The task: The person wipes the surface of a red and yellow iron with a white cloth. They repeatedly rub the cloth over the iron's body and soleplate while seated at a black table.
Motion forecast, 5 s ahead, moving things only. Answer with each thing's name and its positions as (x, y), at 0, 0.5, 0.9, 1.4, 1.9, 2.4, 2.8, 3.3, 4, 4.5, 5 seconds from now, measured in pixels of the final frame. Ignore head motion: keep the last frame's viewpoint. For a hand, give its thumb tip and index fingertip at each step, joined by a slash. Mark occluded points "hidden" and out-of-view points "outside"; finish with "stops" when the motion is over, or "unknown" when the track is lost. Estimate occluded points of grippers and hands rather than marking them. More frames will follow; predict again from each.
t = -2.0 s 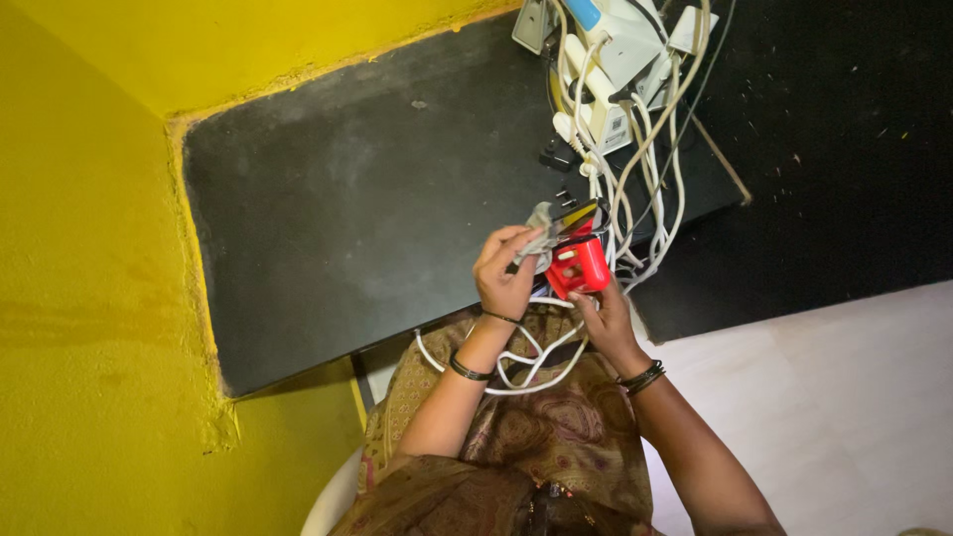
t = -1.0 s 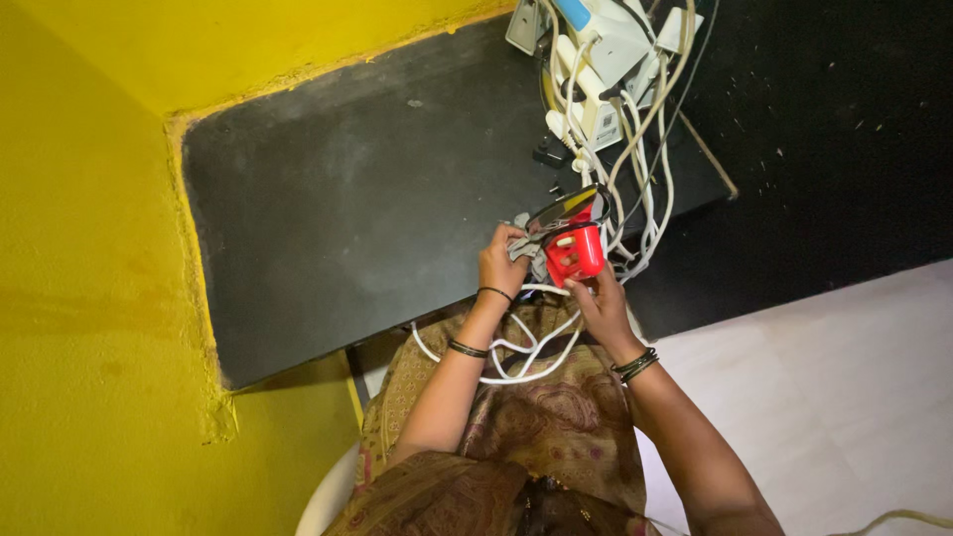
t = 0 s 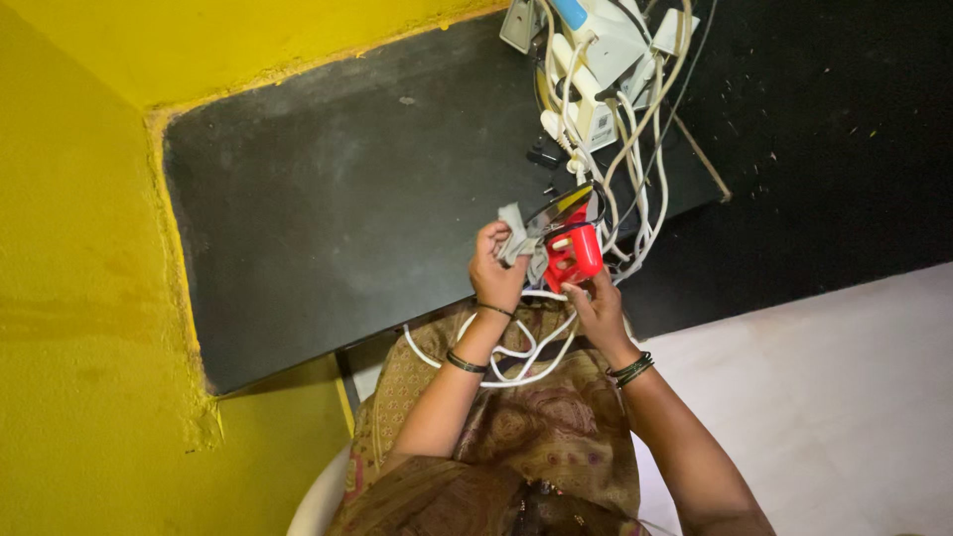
red and yellow iron: (569, 244) (576, 252) (569, 245) (579, 247) (586, 239) (573, 238) (576, 239) (573, 241) (585, 246) (589, 246) (583, 239)
greyish white cloth: (518, 240) (572, 199) (527, 240) (600, 191) (565, 210) (524, 226) (538, 228) (528, 238) (592, 211) stops
left hand: (527, 247)/(507, 223) (549, 233)/(568, 207) (519, 248)/(523, 225) (579, 204)/(606, 170) (564, 195)/(565, 182) (524, 230)/(509, 211) (541, 243)/(532, 230) (541, 242)/(530, 235) (581, 236)/(582, 219) (604, 278)/(578, 218) (586, 264)/(583, 218)

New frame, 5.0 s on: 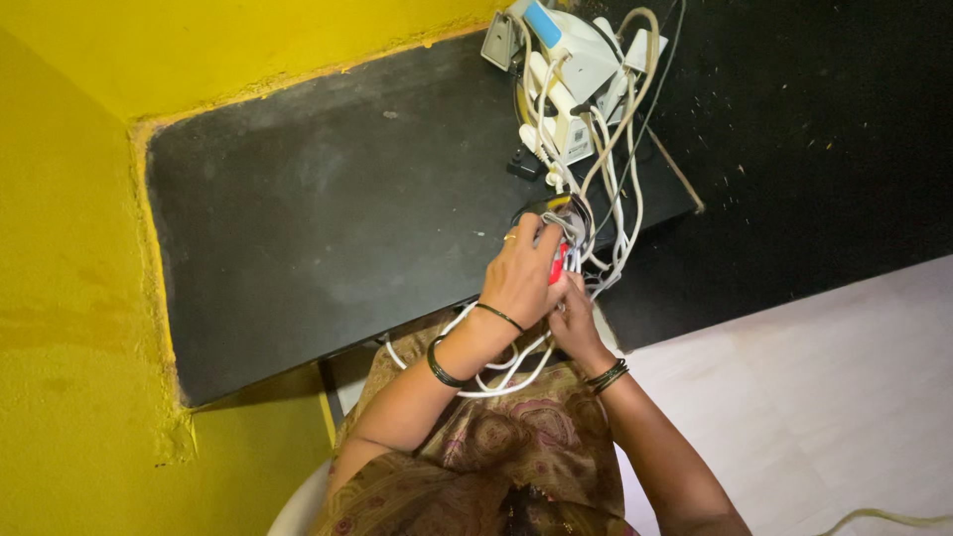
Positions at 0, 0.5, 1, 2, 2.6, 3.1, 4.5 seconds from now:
red and yellow iron: (560, 253) (548, 246) (544, 235) (532, 243) (529, 248) (531, 235) (534, 238)
greyish white cloth: (560, 226) (549, 222) (540, 210) (518, 225) (503, 256) (541, 260) (530, 258)
left hand: (561, 276)/(556, 231) (554, 254)/(548, 223) (554, 232)/(542, 212) (515, 244)/(516, 234) (549, 285)/(523, 257) (537, 286)/(543, 257) (545, 251)/(529, 249)
right hand: (558, 306)/(550, 275) (538, 308)/(539, 279) (527, 316)/(521, 296) (533, 316)/(522, 297) (531, 315)/(529, 302) (532, 314)/(525, 302) (534, 315)/(524, 292)

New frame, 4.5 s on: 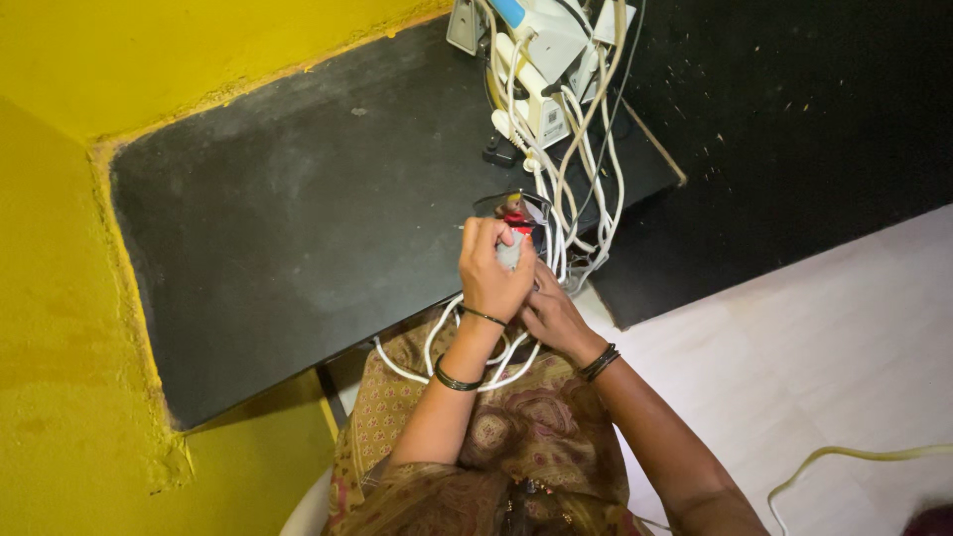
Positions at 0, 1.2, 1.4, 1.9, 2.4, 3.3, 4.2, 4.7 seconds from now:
red and yellow iron: (515, 228) (512, 233) (512, 236) (511, 240) (513, 224) (510, 231) (500, 223) (476, 215)
greyish white cloth: (509, 250) (515, 257) (513, 262) (510, 273) (513, 244) (512, 252) (502, 261) (460, 200)
left hand: (524, 242)/(506, 241) (525, 258)/(504, 255) (530, 263)/(501, 261) (525, 263)/(499, 270) (527, 243)/(490, 221) (530, 252)/(491, 243) (514, 254)/(508, 238) (472, 198)/(454, 185)
right hand: (521, 306)/(509, 283) (527, 309)/(512, 282) (523, 308)/(519, 295) (522, 306)/(514, 281) (525, 308)/(511, 280) (520, 309)/(512, 292) (519, 308)/(509, 285) (507, 309)/(500, 263)

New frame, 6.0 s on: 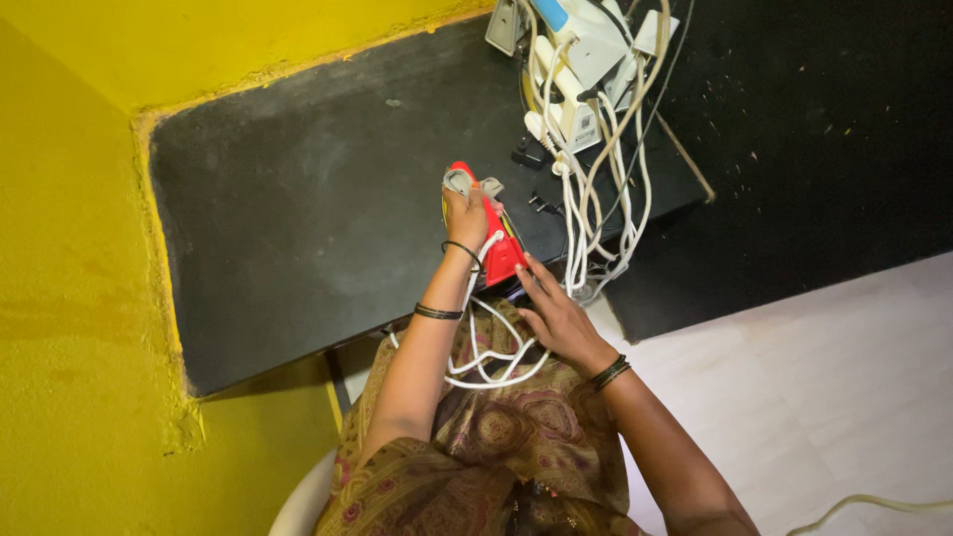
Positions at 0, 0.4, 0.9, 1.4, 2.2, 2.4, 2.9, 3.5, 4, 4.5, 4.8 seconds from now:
red and yellow iron: (491, 228) (482, 223) (478, 221) (473, 221) stops
greyish white cloth: (468, 185) (469, 211) (463, 233) (450, 231) (460, 231) (468, 215) (471, 218) (467, 220) (465, 221) (501, 240) (483, 255)
left hand: (474, 189)/(468, 184) (437, 203)/(484, 191) (457, 234)/(468, 250) (468, 234)/(424, 182) (475, 238)/(442, 171) (472, 241)/(444, 173) (467, 235)/(444, 172) (465, 246)/(438, 170) (465, 247)/(436, 170) (466, 240)/(437, 171) (465, 239)/(438, 173)
right hand: (521, 313)/(518, 266) (520, 312)/(517, 266) (520, 312)/(515, 264) (522, 295)/(527, 250) (495, 227)/(485, 215) (505, 202)/(494, 191) (495, 210)/(492, 205) (485, 233)/(470, 200) (468, 232)/(469, 202) (506, 243)/(497, 230) (498, 265)/(493, 246)

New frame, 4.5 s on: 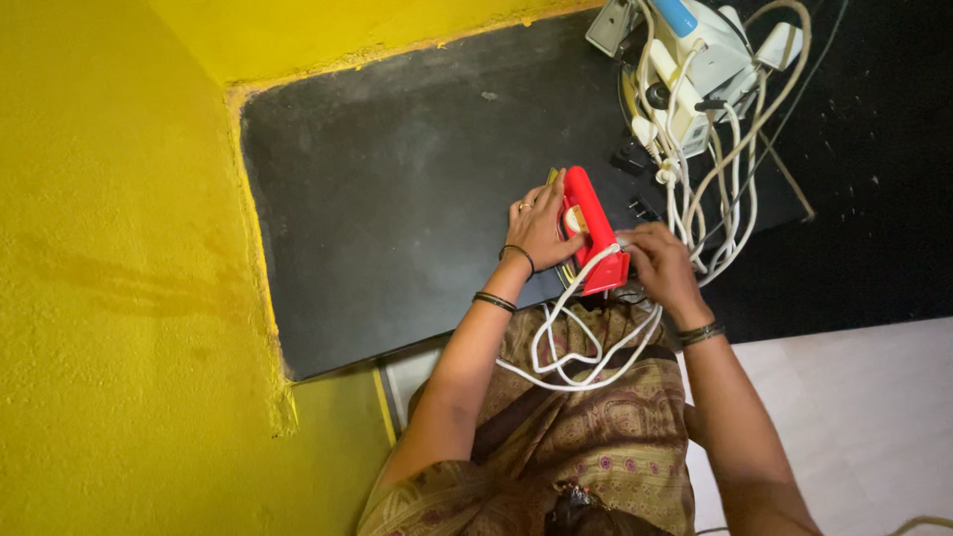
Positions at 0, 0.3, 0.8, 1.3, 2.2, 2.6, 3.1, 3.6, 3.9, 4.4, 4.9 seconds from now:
greyish white cloth: (624, 244) (616, 261) (598, 271) (593, 280) (615, 283) (613, 295) (607, 295) (606, 272) (601, 270) (600, 268) (602, 280)
right hand: (630, 248)/(622, 234) (629, 271)/(631, 253) (614, 282)/(613, 269) (605, 290)/(605, 277) (616, 284)/(627, 272) (617, 293)/(624, 284) (608, 295)/(615, 286) (607, 277)/(616, 264) (603, 287)/(612, 266) (604, 277)/(606, 270) (608, 283)/(610, 273)

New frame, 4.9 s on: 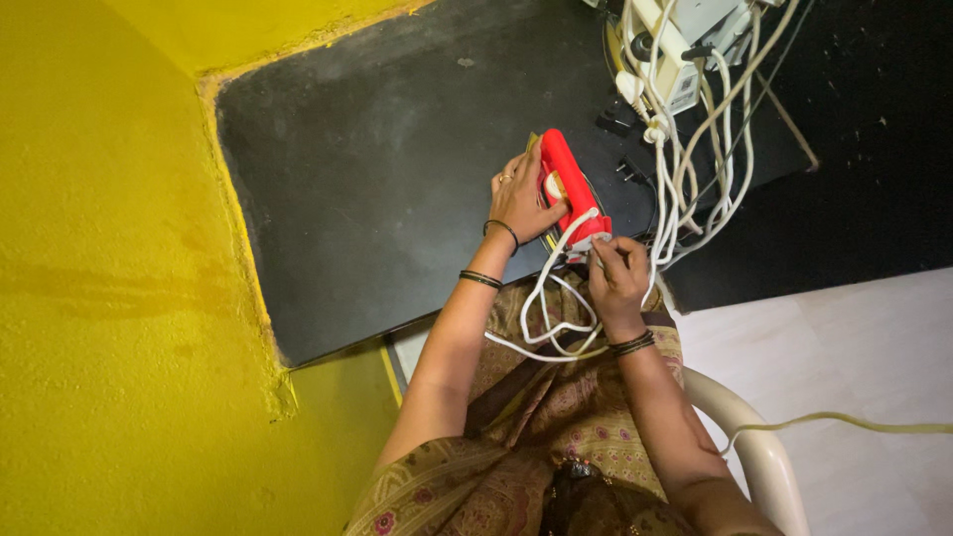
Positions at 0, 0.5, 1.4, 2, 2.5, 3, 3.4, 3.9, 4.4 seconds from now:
greyish white cloth: (590, 246) (595, 249) (628, 259) (603, 256) (599, 252) (606, 251) (603, 257) (612, 242) (577, 260)
right hand: (595, 248)/(597, 239) (599, 257)/(595, 243) (619, 244)/(624, 235) (592, 241)/(601, 236) (592, 249)/(596, 241) (593, 239)/(608, 239) (611, 239)/(603, 246) (614, 245)/(617, 227) (574, 270)/(577, 263)

